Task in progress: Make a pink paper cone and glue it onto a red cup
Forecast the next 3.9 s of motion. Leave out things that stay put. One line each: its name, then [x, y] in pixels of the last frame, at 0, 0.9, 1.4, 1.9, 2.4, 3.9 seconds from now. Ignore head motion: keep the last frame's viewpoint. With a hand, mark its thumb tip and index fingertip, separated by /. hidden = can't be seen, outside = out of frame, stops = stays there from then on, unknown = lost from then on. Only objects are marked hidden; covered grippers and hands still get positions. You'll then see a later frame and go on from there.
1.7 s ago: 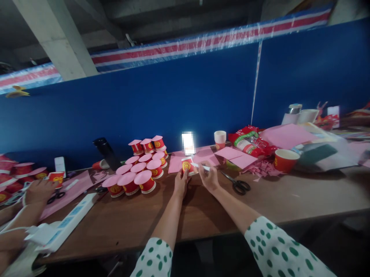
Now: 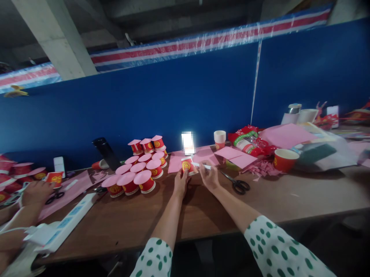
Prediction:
left hand: [187, 168]/[187, 165] [188, 168]/[187, 166] [187, 168]/[187, 166] [187, 169]/[187, 165] [187, 168]/[187, 165] [175, 168]/[182, 167]
right hand: [201, 164]/[199, 167] [200, 164]/[199, 167] [200, 165]/[199, 169] [199, 166]/[199, 169] [199, 166]/[198, 169] [195, 171]/[191, 167]

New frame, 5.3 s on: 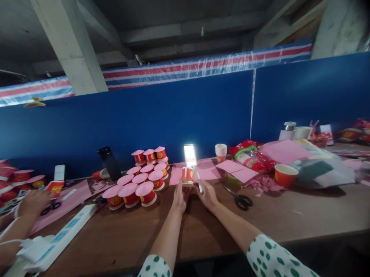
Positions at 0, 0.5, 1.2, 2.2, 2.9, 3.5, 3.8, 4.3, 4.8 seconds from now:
white glue pen: [199, 184] [200, 183] [201, 184] [200, 184] [200, 181] [203, 179] stops
left hand: [181, 179]/[186, 178] [181, 179]/[186, 178] [182, 179]/[188, 179] [184, 180]/[187, 179] [182, 180]/[185, 180] [183, 181]/[186, 181] [183, 180]/[187, 181] [185, 182]/[188, 181] [191, 187]/[190, 181]
right hand: [197, 186]/[193, 185] [196, 187]/[194, 185] [196, 186]/[195, 187] [198, 186]/[196, 186] [197, 186]/[194, 183] [200, 184]/[197, 176] [199, 184]/[199, 175] stops

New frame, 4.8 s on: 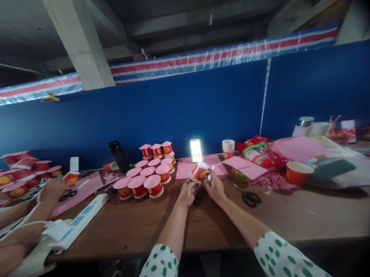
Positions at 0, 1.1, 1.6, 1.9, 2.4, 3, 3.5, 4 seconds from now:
red paper cup with gold emblem: [200, 172] [199, 173] [199, 172] [196, 173] [195, 172] stops
white glue pen: [211, 173] [211, 174] [211, 174] [211, 174] [212, 173] [209, 171] [201, 186] [207, 183]
left hand: [198, 181]/[197, 176] [198, 181]/[197, 177] [197, 181]/[196, 177] [195, 180]/[193, 175] [191, 176]/[192, 175] stops
right hand: [207, 179]/[208, 169] [207, 179]/[207, 170] [208, 179]/[207, 170] [209, 179]/[206, 170] [210, 176]/[208, 169] [206, 171]/[205, 172] [201, 186]/[198, 183] [204, 183]/[201, 180]

